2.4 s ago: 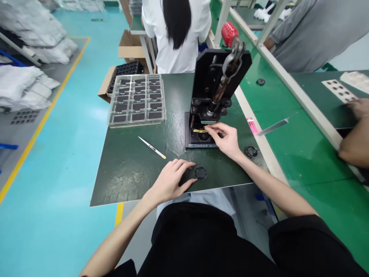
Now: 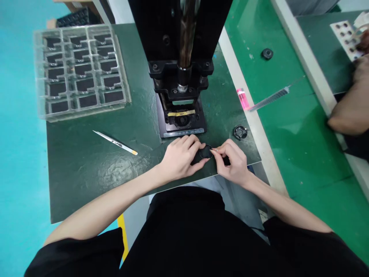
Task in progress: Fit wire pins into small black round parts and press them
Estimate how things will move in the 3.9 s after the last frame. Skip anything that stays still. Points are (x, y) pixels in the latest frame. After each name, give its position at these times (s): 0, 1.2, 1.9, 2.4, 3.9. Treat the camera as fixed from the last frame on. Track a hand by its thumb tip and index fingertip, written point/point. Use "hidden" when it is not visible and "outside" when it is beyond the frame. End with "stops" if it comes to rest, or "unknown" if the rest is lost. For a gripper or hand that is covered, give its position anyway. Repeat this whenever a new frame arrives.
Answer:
small black round part: (205, 152) (205, 152) (203, 152) (203, 153) (178, 119)
left hand: (209, 159)/(201, 148) (203, 161)/(202, 145) (204, 161)/(202, 145) (204, 160)/(201, 147) (189, 129)/(175, 120)
right hand: (215, 152)/(218, 159) (215, 144)/(209, 146) (212, 147)/(205, 149) (211, 149)/(202, 152) unknown

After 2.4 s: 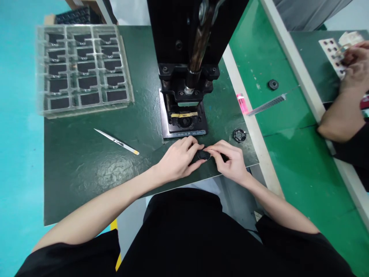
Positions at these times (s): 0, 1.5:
small black round part: (203, 155) (186, 123)
left hand: (206, 161)/(202, 148) (193, 130)/(179, 121)

